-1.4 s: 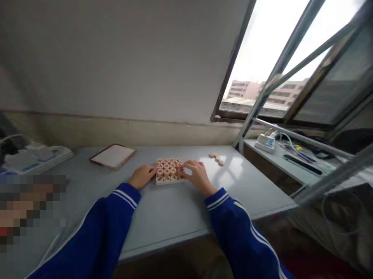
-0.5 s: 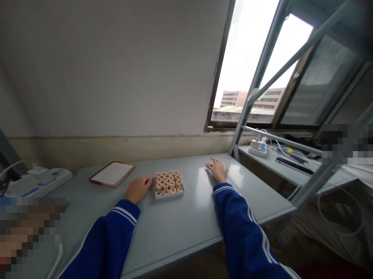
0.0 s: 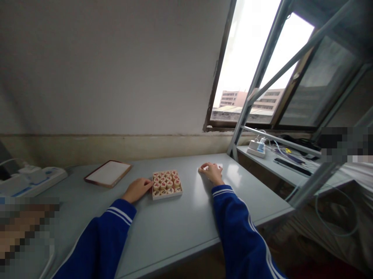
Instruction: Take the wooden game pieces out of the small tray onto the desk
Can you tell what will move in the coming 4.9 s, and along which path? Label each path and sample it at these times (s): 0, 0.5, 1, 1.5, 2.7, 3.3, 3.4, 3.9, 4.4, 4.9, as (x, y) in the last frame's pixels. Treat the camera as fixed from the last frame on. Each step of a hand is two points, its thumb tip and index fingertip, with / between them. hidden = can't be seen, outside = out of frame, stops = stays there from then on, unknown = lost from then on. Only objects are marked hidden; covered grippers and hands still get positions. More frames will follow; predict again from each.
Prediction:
round wooden game piece: (203, 169) (158, 186) (156, 189) (156, 191) (156, 191) (156, 191) (156, 191) (156, 191) hidden hidden
round wooden game piece: hidden (205, 170) (205, 170) hidden (171, 183) hidden hidden hidden hidden hidden
round wooden game piece: (211, 170) (211, 170) (211, 170) (211, 170) (211, 170) (198, 172) (195, 173) (185, 175) (170, 182) (171, 187)
round wooden game piece: (214, 173) (214, 173) (214, 173) (214, 173) (214, 173) (202, 174) (200, 174) (191, 175) hidden hidden
right hand: (200, 167)/(202, 168) (158, 193)/(159, 185) (156, 197)/(156, 187) (207, 170)/(205, 167) (168, 181)/(171, 181) (204, 169)/(207, 162) (213, 173)/(215, 167) (187, 173)/(188, 171) (170, 186)/(169, 180) (175, 186)/(177, 182)

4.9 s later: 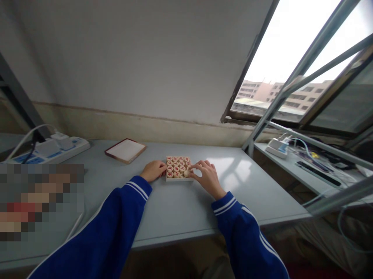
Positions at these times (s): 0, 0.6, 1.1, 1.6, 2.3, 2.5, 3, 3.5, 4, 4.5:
right hand: (189, 172)/(191, 169) (187, 176)/(186, 170) (186, 175)/(185, 171) (187, 176)/(187, 171) (189, 174)/(188, 170) (188, 173)/(188, 167) (192, 174)/(193, 172) (187, 176)/(185, 174) (198, 169)/(199, 165) (200, 167)/(198, 165)

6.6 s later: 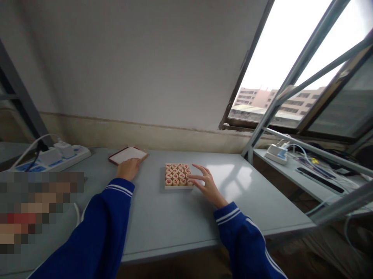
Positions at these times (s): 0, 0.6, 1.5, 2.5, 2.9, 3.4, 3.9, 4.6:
printed cardboard box lid: (128, 156) (183, 163) (177, 174) (173, 164) (171, 165) (173, 164) (157, 142) (116, 157)
left hand: (139, 161)/(140, 160) (171, 165)/(173, 156) (169, 176)/(172, 166) (161, 166)/(162, 159) (165, 164)/(161, 160) (167, 164)/(162, 158) (153, 163)/(160, 151) (145, 142)/(144, 136)
right hand: (192, 179)/(189, 176) (191, 183)/(197, 166) (184, 186)/(186, 172) (183, 160)/(180, 157) (180, 162)/(178, 157) (180, 163)/(182, 155) (184, 161)/(190, 150) (189, 156)/(189, 152)

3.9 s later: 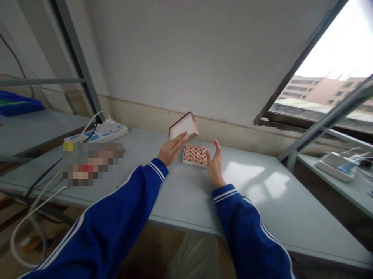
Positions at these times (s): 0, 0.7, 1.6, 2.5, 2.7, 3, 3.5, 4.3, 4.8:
printed cardboard box lid: (184, 129) (147, 138) stops
round wooden game piece: hidden hidden hidden hidden hidden hidden hidden (205, 161) (217, 157)
left hand: (178, 147)/(186, 137) (172, 128)/(172, 122) (185, 144)/(186, 145) (185, 150)/(185, 149) stops
right hand: (208, 152)/(216, 141) (214, 148)/(214, 144) (210, 147)/(205, 147) (204, 153)/(205, 152) (207, 152)/(209, 152) (216, 154)/(218, 152) (206, 157)/(208, 155) (203, 164)/(202, 161) (214, 159)/(219, 157)

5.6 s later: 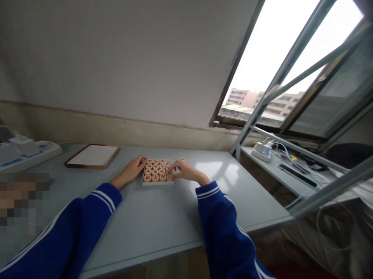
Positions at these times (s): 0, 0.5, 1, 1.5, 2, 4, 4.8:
round wooden game piece: (170, 175) (192, 171) (198, 171) (204, 172) (210, 172) stops
round wooden game piece: hidden hidden hidden hidden (166, 166) (215, 165) hidden
right hand: (171, 176)/(170, 172) (187, 173)/(188, 171) (179, 163)/(180, 155) (208, 165)/(201, 160) (172, 169)/(162, 165) (217, 161)/(215, 161) (170, 176)/(164, 172)

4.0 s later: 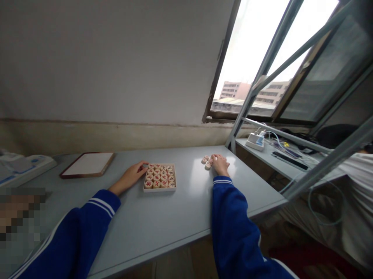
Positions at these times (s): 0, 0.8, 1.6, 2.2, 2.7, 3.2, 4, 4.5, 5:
round wooden game piece: hidden (168, 172) (206, 162) (202, 163) (202, 163) hidden hidden hidden hidden
round wooden game piece: hidden hidden hidden (165, 182) (164, 182) (198, 168) hidden hidden hidden
right hand: (214, 155)/(212, 156) (168, 175)/(162, 171) (203, 164)/(203, 158) (167, 183)/(161, 182) (166, 188)/(162, 182) (198, 166)/(199, 165) (200, 160)/(201, 153) (207, 159)/(208, 156) unknown

